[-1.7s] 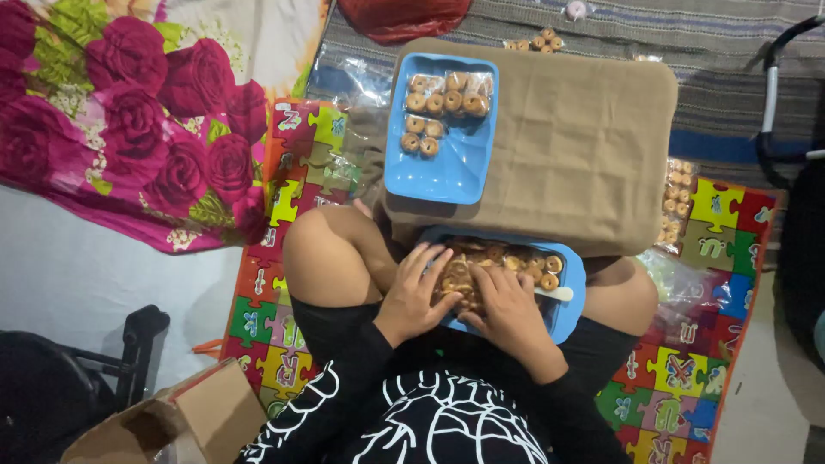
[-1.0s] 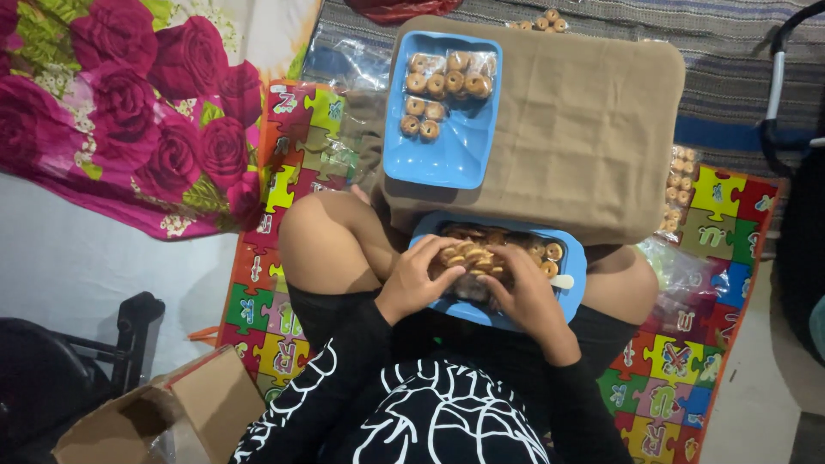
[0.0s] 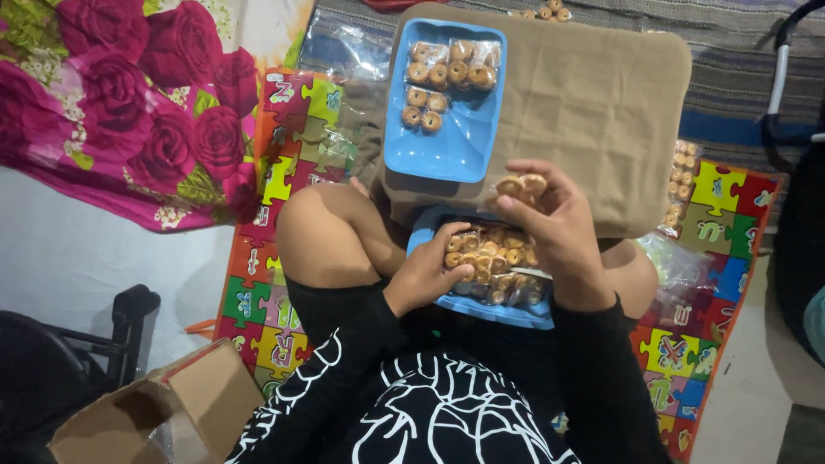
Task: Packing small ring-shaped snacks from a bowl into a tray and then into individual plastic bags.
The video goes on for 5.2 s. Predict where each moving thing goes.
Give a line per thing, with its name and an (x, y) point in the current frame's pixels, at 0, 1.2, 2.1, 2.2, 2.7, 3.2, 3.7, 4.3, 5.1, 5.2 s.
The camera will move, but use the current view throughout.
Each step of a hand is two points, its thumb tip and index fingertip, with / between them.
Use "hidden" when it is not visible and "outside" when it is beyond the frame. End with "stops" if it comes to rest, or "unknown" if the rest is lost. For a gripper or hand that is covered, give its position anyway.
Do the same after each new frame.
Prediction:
clear packet of ring snacks: (518, 191) (463, 107) stops
clear packet of ring snacks: (465, 254) (419, 66) (427, 87) (433, 94) (424, 86) (427, 90) (420, 93) stops
clear packet of ring snacks: hidden hidden hidden hidden hidden hidden (486, 271) (487, 247) (449, 152) (451, 151)
clear packet of ring snacks: hidden hidden hidden hidden hidden hidden hidden (459, 247) (394, 191) (395, 171)
left hand: (473, 269)/(471, 220) (424, 74)/(402, 17) (433, 103)/(428, 79) (433, 103)/(432, 73) (472, 130)/(471, 112) (424, 126)/(430, 89) (422, 100)/(402, 65) (456, 242)/(475, 222) (425, 211)/(398, 167) (433, 191)/(398, 141)
right hand: (497, 203)/(513, 165) (504, 120)/(508, 124) (522, 238)/(525, 232) (518, 246)/(518, 239) (494, 272)/(499, 252) (473, 283)/(484, 248) (479, 279)/(486, 259) (484, 257)/(492, 235) (457, 143)/(465, 134) (458, 154)/(462, 144)

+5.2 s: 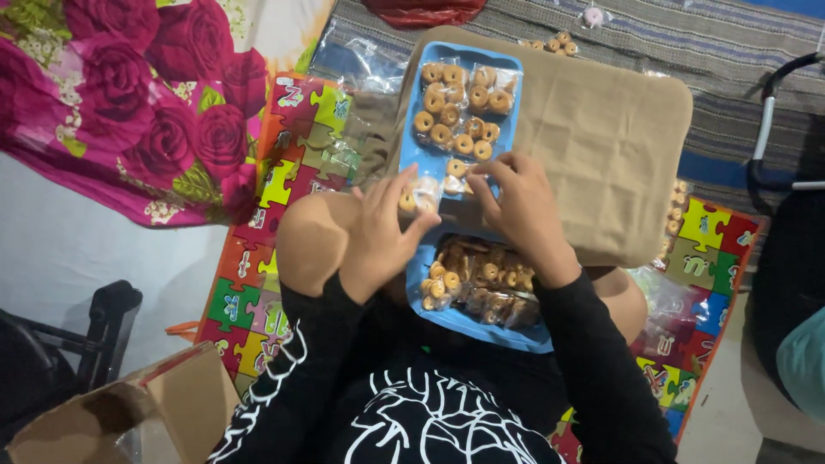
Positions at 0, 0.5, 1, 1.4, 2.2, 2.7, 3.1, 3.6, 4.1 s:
clear packet of ring snacks: (418, 198) (443, 158) (437, 155) (447, 150) stops
left hand: (444, 216)/(413, 164) (434, 172)/(432, 150) (431, 169)/(414, 140) (443, 91)/(437, 66) (454, 75)/(469, 50) (460, 74)/(481, 34) (463, 103)/(464, 63) (448, 154)/(450, 118) (430, 176)/(437, 143)
right hand: (469, 181)/(474, 172) (473, 190)/(479, 186) (482, 175)/(496, 163) (503, 110)/(518, 85) (501, 102)/(512, 61) (495, 105)/(508, 64) (497, 107)/(515, 60) (481, 152)/(485, 124) (485, 178)/(494, 163)

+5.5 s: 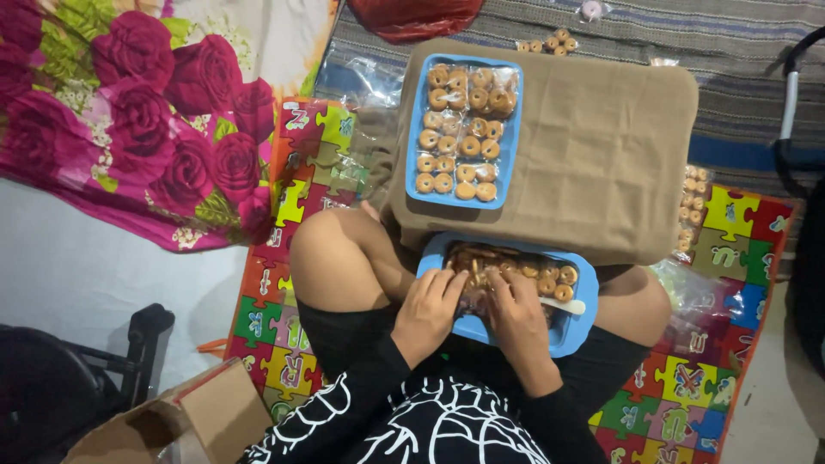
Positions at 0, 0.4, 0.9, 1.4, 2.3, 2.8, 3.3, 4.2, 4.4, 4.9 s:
clear packet of ring snacks: hidden (454, 268) (442, 165) (441, 171) stops
clear packet of ring snacks: hidden hidden (503, 298) (514, 300) (472, 178) (482, 180) stops
clear packet of ring snacks: hidden hidden hidden hidden hidden (472, 267) (508, 198) (487, 137) stops
clear packet of ring snacks: hidden hidden hidden hidden hidden hidden hidden (463, 279) (460, 280) (429, 120)
left hand: (460, 293)/(465, 273) (460, 274)/(461, 252) (440, 169)/(442, 158) (453, 186)/(445, 168) (450, 191)/(437, 159) (448, 193)/(440, 161) (454, 193)/(447, 161) (469, 298)/(478, 292) (459, 299)/(473, 296) (448, 117)/(435, 96)
right hand: (484, 293)/(488, 271) (499, 290)/(498, 278) (503, 288)/(509, 278) (512, 300)/(518, 291) (482, 172)/(490, 147) (468, 279)/(492, 270) (517, 204)/(530, 180) (529, 224)/(536, 203) (552, 248)/(557, 231) (550, 268)/(551, 254)

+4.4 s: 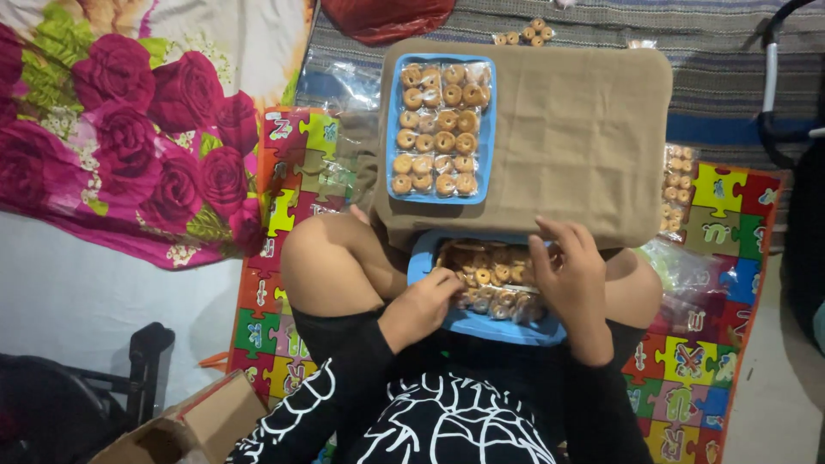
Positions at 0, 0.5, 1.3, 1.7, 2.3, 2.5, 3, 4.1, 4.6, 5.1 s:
clear packet of ring snacks: (449, 276) (400, 119) (421, 81) stops
clear packet of ring snacks: hidden hidden hidden hidden (486, 283) (490, 284) (476, 195) (458, 177) stops
clear packet of ring snacks: hidden hidden hidden hidden hidden hidden hidden (462, 272) (477, 283) (427, 148)
left hand: (449, 295)/(462, 290) (419, 115)/(404, 95) (427, 142)/(424, 131) (437, 115)/(417, 78) (470, 202)/(469, 174) (463, 202)/(456, 174) (450, 196)/(442, 161) (470, 280)/(474, 265) (484, 287)/(484, 260) (437, 151)/(413, 124)
right hand: (534, 237)/(538, 220) (534, 257)/(534, 243) (524, 273)/(526, 263) (483, 305)/(496, 279) (464, 307)/(476, 288) (471, 298)/(482, 295) (492, 185)/(491, 167) (475, 277)/(470, 267) (495, 274)/(484, 260) (529, 271)/(536, 245)

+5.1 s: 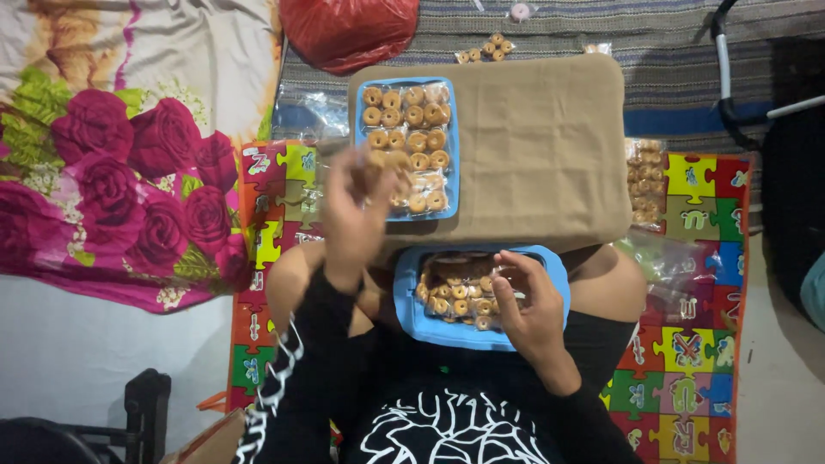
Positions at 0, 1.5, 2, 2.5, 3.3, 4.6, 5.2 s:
clear packet of ring snacks: (387, 171) (426, 104) stops
clear packet of ring snacks: hidden (444, 149) (411, 125) (385, 105) stops
clear packet of ring snacks: hidden hidden hidden (467, 288) (467, 291) (428, 149) (428, 149)
left hand: (391, 175)/(367, 151) (453, 153)/(435, 140) (424, 98)/(410, 61) (462, 283)/(468, 271) (476, 291)/(475, 269) (462, 301)/(467, 270) (432, 275)/(441, 272)
right hand: (500, 279)/(504, 253) (526, 280)/(534, 258) (470, 318)/(482, 272) (466, 301)/(468, 290) (465, 310)/(471, 279) (480, 217)/(478, 212) (528, 276)/(527, 272)

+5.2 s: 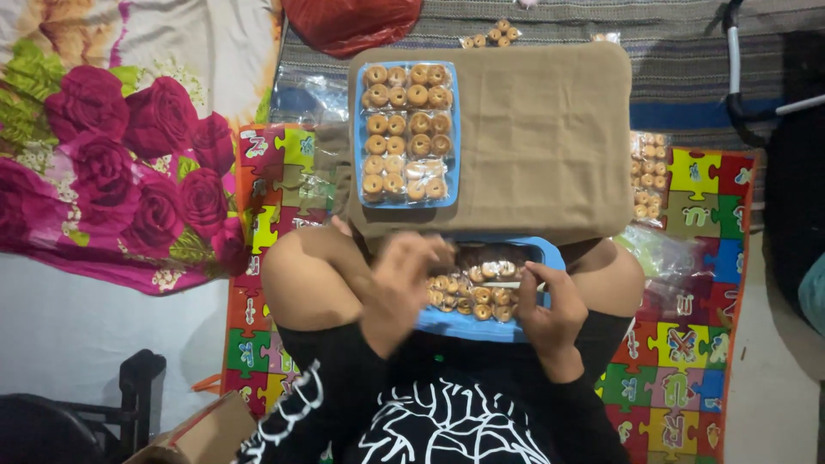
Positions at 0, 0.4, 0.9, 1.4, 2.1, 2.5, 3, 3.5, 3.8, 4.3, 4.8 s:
clear packet of ring snacks: (432, 253) (378, 126) (394, 130) stops
clear packet of ring snacks: hidden hidden hidden hidden (449, 269) (448, 265) (411, 36) (419, 51) (417, 61) (401, 29) (407, 30)
left hand: (432, 261)/(441, 259) (374, 110)/(361, 98) (371, 156)/(364, 150) (442, 285)/(451, 265) (445, 299)/(448, 293) (458, 268)/(452, 264) (430, 33)/(420, 31) (439, 64)/(429, 44) (431, 76)/(418, 49) (414, 37)/(412, 21) (421, 37)/(419, 28)
right hand: (529, 265)/(528, 262) (517, 276)/(515, 269) (454, 298)/(459, 271) (471, 284)/(476, 269) (484, 261)/(477, 247) (496, 266)/(488, 253) (496, 281)/(492, 266) (489, 282)/(486, 267) (480, 285)/(475, 272) stops

